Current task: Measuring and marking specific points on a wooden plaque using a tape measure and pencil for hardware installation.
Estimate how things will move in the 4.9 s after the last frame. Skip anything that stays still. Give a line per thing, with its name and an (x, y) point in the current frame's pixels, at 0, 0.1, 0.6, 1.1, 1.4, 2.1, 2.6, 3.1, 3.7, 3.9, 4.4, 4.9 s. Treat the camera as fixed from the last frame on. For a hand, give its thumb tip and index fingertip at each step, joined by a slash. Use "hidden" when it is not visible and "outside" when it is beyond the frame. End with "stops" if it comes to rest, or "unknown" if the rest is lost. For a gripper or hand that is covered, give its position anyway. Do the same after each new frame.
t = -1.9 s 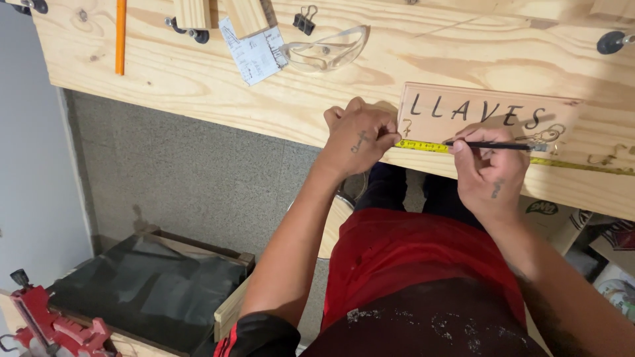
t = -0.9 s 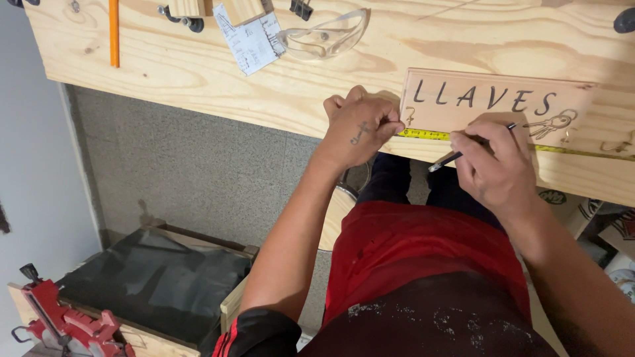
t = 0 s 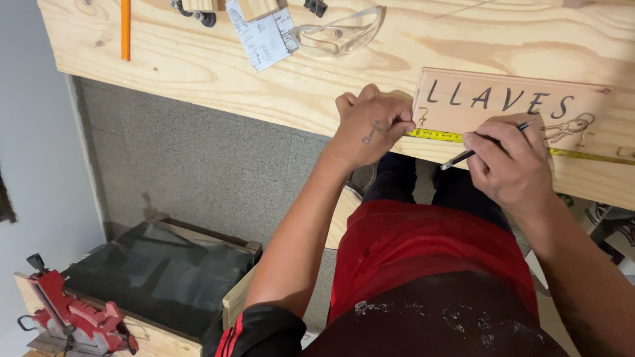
black pencil: (484, 147) (485, 147) (484, 147) (484, 149) (482, 148) (483, 147) (482, 150) (538, 143) (517, 134) stops
yellow tape measure: (558, 152) (557, 151) (559, 152) (560, 152) (560, 152) (561, 152) (563, 153) (573, 155) (567, 153) stops
right hand: (483, 138)/(469, 138) (483, 137)/(470, 138) (484, 138)/(469, 138) (476, 140)/(468, 139) (480, 136)/(469, 139) (481, 136)/(467, 139) (481, 141)/(468, 138) (497, 133)/(497, 132) (475, 128)/(488, 124) stops

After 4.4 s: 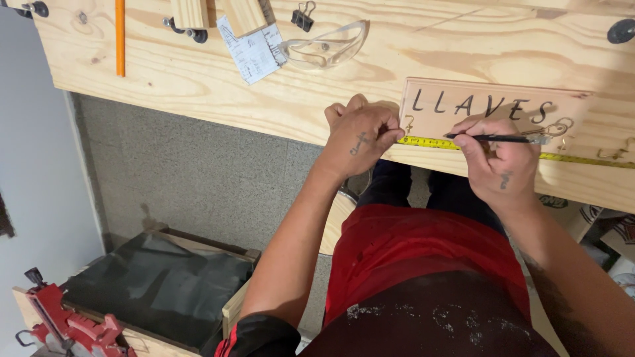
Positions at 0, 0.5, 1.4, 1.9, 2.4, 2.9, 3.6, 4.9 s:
black pencil: (497, 138) (498, 138) (498, 139) (497, 139) (497, 138) (497, 136) (506, 132) (543, 149)
yellow tape measure: (545, 157) (545, 156) (545, 156) (544, 156) (545, 155) (545, 156) (554, 157) (585, 159)
right hand: (457, 133)/(468, 131) (458, 133)/(468, 131) (458, 132)/(468, 131) (458, 133)/(468, 132) (457, 132)/(467, 131) (457, 131)/(467, 130) (467, 127)/(476, 128) (501, 140)/(513, 139)

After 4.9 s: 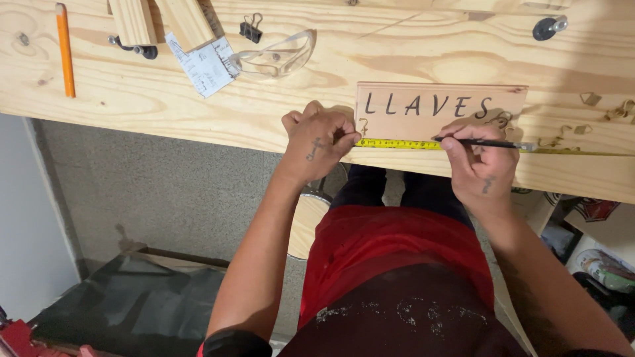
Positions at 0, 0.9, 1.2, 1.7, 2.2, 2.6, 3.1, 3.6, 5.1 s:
black pencil: (484, 143) (483, 143) (483, 142) (482, 143) (483, 143) (496, 142) (519, 148) (522, 146) (525, 145)
yellow tape measure: (522, 150) (522, 149) (522, 148) (522, 150) (522, 151) (532, 150) (468, 146) stops
right hand: (447, 136)/(457, 135) (443, 132)/(453, 135) (443, 132)/(453, 135) (441, 131)/(450, 135) (443, 132)/(453, 136) (456, 130)/(465, 132) (478, 138)/(490, 137) (483, 136)/(493, 137) (487, 135)/(498, 139)

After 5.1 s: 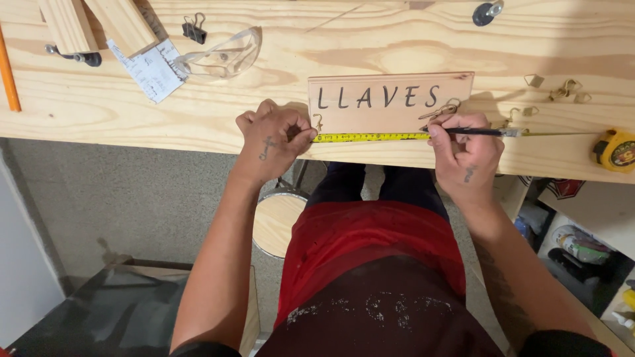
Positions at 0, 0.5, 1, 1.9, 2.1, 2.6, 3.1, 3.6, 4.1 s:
black pencil: (470, 131) (470, 131) (533, 129) (475, 130) (483, 131) (524, 143) (527, 140) (534, 154) (491, 151)
yellow tape measure: (425, 137) (425, 137) (458, 135) (428, 136) (434, 136) (459, 133) (458, 134) (458, 135) (437, 137)
right hand: (435, 122)/(446, 126) (434, 121)/(444, 127) (492, 116)/(502, 121) (435, 121)/(451, 122) (443, 119)/(456, 120) (517, 115)/(511, 120) (521, 116)/(514, 119) (540, 126)/(534, 114) (452, 137)/(472, 136)

